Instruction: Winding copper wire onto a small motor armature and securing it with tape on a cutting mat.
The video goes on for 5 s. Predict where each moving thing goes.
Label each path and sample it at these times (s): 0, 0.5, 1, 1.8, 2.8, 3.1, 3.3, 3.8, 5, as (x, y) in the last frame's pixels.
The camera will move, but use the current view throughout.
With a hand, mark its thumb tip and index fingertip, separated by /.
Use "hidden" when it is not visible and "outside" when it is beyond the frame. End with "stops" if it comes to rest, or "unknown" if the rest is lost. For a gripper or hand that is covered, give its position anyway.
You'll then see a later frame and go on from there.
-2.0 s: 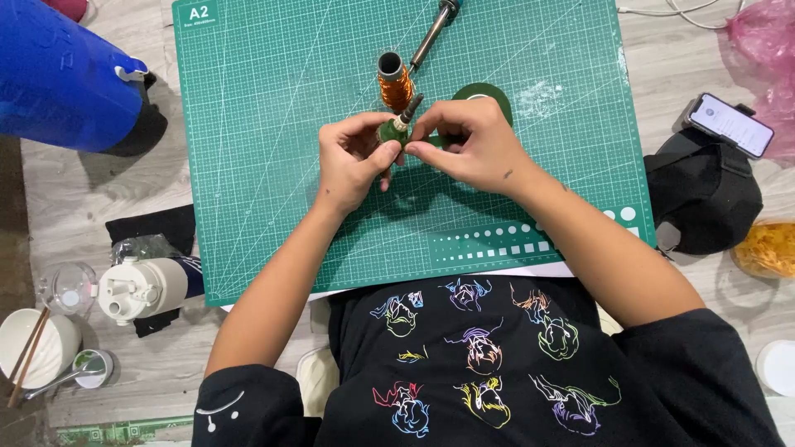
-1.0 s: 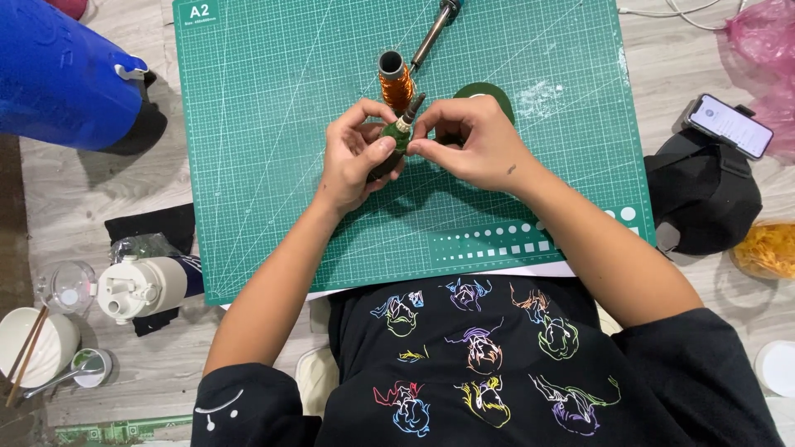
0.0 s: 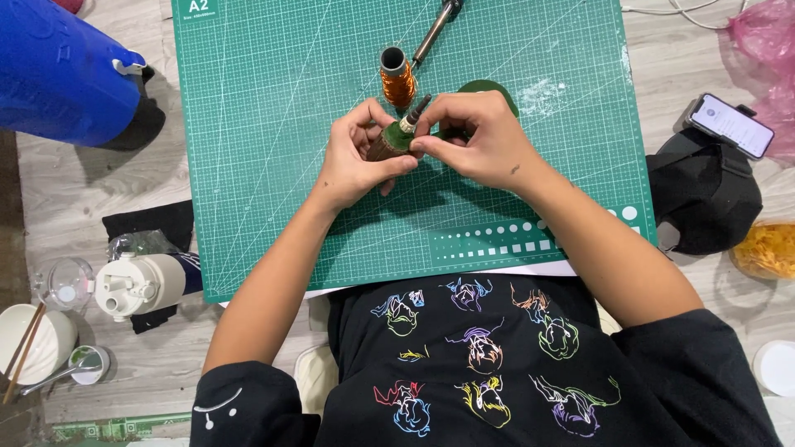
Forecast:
left hand: (416, 161)/(394, 128) (412, 152)/(408, 123) (408, 144)/(412, 108) (400, 132)/(413, 106) (403, 132)/(410, 122) (405, 133)/(412, 121) (414, 154)/(411, 113) (412, 152)/(396, 116) (402, 139)/(415, 114)
right hand: (423, 137)/(420, 137) (421, 133)/(424, 133) stops

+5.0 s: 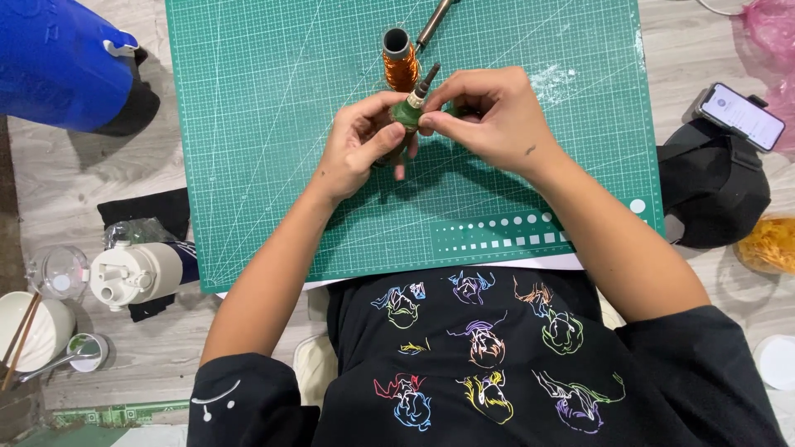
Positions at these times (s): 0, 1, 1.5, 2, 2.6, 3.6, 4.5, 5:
left hand: (406, 129)/(421, 103) (418, 144)/(404, 118) (419, 136)/(399, 94) (413, 132)/(399, 95) (422, 158)/(397, 88) (418, 140)/(425, 104) (410, 141)/(422, 106) (424, 152)/(410, 117)

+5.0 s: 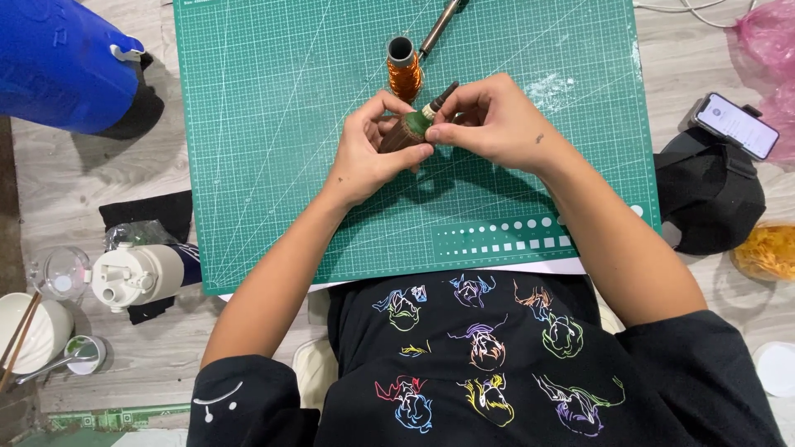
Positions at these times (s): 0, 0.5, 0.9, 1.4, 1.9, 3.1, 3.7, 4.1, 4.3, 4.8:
left hand: (427, 155)/(413, 121) (424, 144)/(416, 119) (420, 134)/(428, 107) (415, 126)/(426, 105) (428, 163)/(420, 109) (410, 141)/(420, 130) (413, 146)/(406, 126) (407, 138)/(410, 124) (402, 128)/(411, 121) (396, 118)/(414, 127)

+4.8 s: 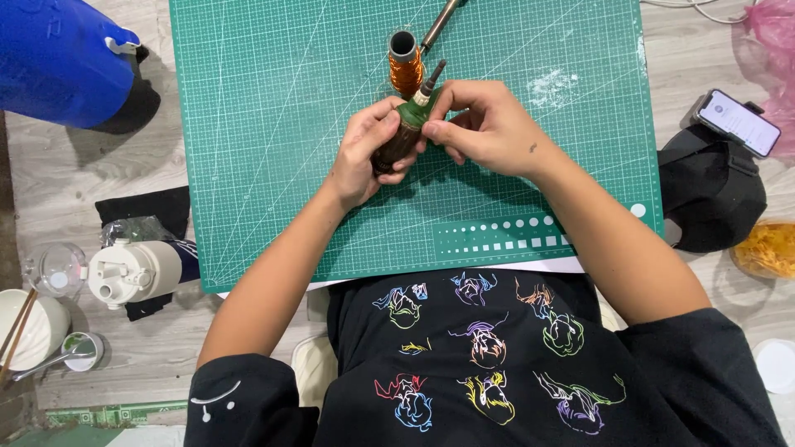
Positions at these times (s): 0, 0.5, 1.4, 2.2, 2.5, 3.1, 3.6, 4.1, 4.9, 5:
small motor armature with green tape: (404, 130) (402, 133) (402, 132) (400, 126) (389, 121) (397, 145) (337, 124) (359, 127) (361, 125) (365, 123)
roll of green tape: hidden (454, 117) (450, 115) (445, 113) (440, 115) (441, 115) (438, 120) (449, 117) stops
left hand: (398, 113)/(416, 122) (395, 112)/(416, 128) (393, 134)/(419, 120) (399, 117)/(417, 112) (403, 121)/(409, 121) (422, 144)/(415, 139) (361, 114)/(365, 122) (384, 131)/(385, 125) (347, 96)/(377, 100) (349, 102)/(382, 100)
right hand: (428, 134)/(437, 133) (428, 134)/(428, 139) (430, 134)/(433, 136) (426, 134)/(424, 138) (425, 132)/(416, 151) (421, 137)/(439, 164) (422, 129)/(421, 151) (449, 145)/(412, 140) (424, 145)/(406, 123) (413, 152)/(403, 135)

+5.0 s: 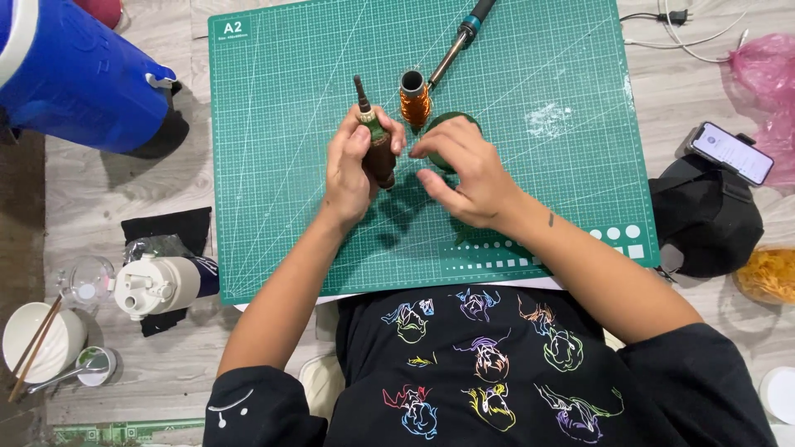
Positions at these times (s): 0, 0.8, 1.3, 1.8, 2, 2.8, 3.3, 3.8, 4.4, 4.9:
small motor armature with green tape: (378, 147) (421, 153) (424, 147) (423, 162) (419, 176) (420, 157) (441, 146) (424, 159) (431, 171) (415, 173)
left hand: (364, 127)/(393, 126) (422, 155)/(432, 135) (421, 144)/(422, 120) (408, 166)/(422, 118) (405, 178)/(421, 158) (418, 173)/(412, 141) (400, 147)/(370, 84) (396, 140)/(390, 156) (395, 139)/(394, 169) (382, 157)/(384, 179)
right hand: (421, 173)/(411, 157) (414, 170)/(420, 145) (418, 157)/(428, 122) (420, 177)/(415, 158) (425, 192)/(408, 175) (415, 164)/(423, 130) (434, 163)/(436, 135) (428, 171)/(429, 152) (440, 180)/(429, 162) (432, 178)/(409, 142)

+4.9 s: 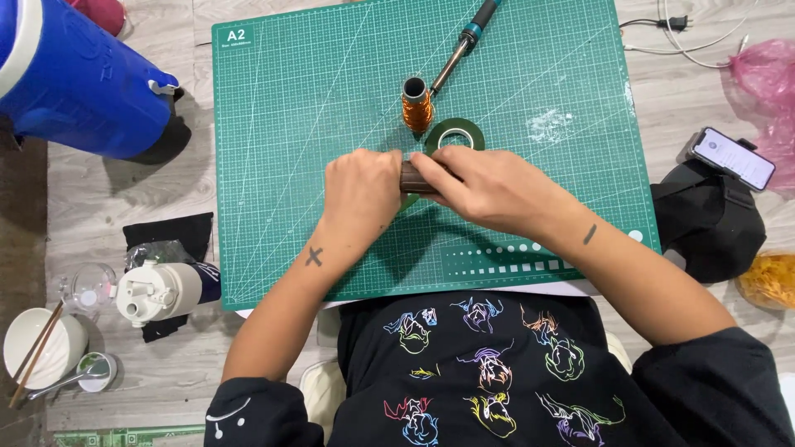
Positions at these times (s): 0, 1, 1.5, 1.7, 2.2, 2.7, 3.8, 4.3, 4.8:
small motor armature with green tape: (415, 178) (409, 162) (406, 168) (412, 159) (414, 167) (412, 171) (435, 146) stops
left hand: (381, 160)/(383, 183) (377, 155)/(380, 169) (384, 168)/(382, 177) (376, 151)/(378, 170) (380, 146)/(384, 171) (386, 166)/(385, 180) (415, 174)/(410, 102) (411, 159)/(407, 131) (408, 156)/(408, 137)
right hand: (432, 182)/(409, 147) (419, 178)/(410, 139) (426, 175)/(410, 151) (411, 183)/(404, 116) (422, 180)/(414, 147) (417, 183)/(411, 151) (436, 159)/(434, 130) stops

